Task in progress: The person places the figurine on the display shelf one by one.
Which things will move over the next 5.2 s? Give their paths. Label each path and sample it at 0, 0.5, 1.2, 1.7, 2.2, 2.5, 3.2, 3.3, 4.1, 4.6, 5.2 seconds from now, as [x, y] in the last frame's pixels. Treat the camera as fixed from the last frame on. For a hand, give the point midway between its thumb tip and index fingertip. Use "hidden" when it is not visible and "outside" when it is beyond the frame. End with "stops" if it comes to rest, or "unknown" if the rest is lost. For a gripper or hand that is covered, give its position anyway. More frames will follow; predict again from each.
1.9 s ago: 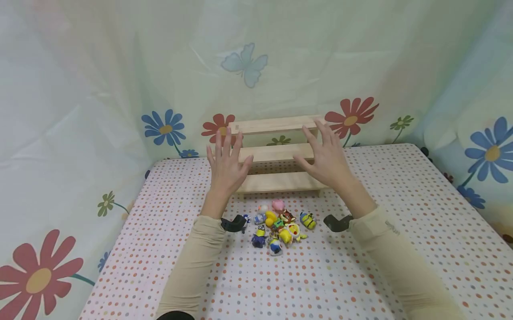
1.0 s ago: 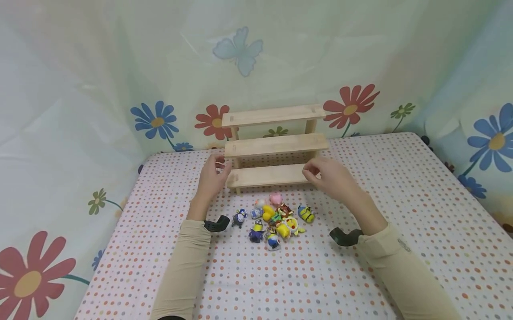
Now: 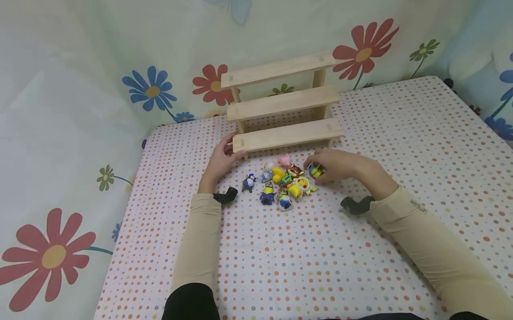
yellow striped minion figurine: [316, 171] [318, 175] [324, 167] [324, 167] [324, 164] [324, 158] [329, 120] stops
right hand: [321, 178] [326, 177] [328, 172] [329, 161] [332, 165] [336, 158] [343, 120] stops

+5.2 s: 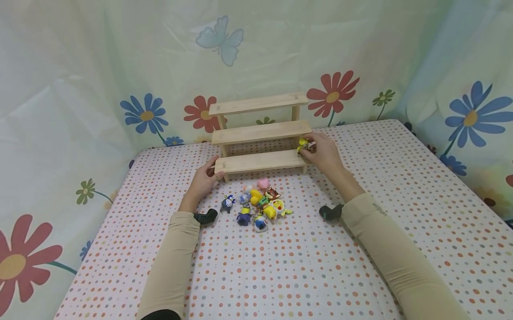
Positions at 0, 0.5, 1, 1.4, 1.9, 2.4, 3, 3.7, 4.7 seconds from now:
yellow Pikachu figurine with white hood: [275, 208] [275, 208] [275, 208] [275, 208] [274, 208] [271, 209] [271, 210] [278, 211] [279, 199]
right hand: [315, 145] [315, 143] [297, 152] [287, 203] [290, 210] [282, 206] [277, 206] [282, 207] [292, 199]

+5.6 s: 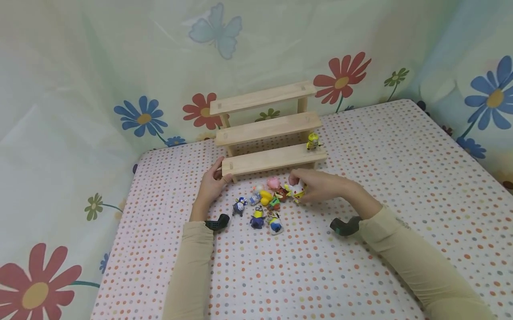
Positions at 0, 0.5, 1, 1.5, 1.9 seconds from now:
yellow Pikachu figurine with white hood: [295, 191] [297, 194] [298, 189] [308, 140] [308, 113]
right hand: [305, 194] [307, 195] [311, 188] [321, 140] [322, 113]

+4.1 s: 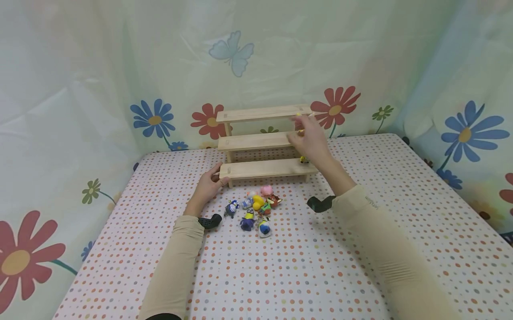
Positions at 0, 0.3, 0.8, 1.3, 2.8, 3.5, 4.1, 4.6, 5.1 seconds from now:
pink pig figurine: [266, 190] [266, 190] [266, 189] [266, 187] [264, 164] [234, 140] [229, 139] stops
right hand: [300, 128] [276, 168] [272, 190] [275, 184] [270, 163] [242, 139] [237, 138] [237, 138] [247, 163]

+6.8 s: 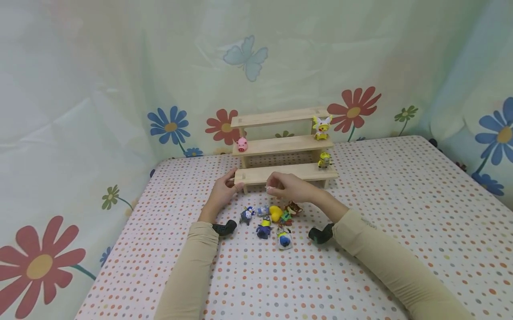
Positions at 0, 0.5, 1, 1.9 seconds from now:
small white chicken figurine: [269, 188] [270, 179] [261, 154] [242, 117]
right hand: [277, 189] [278, 180] [271, 155] [251, 116]

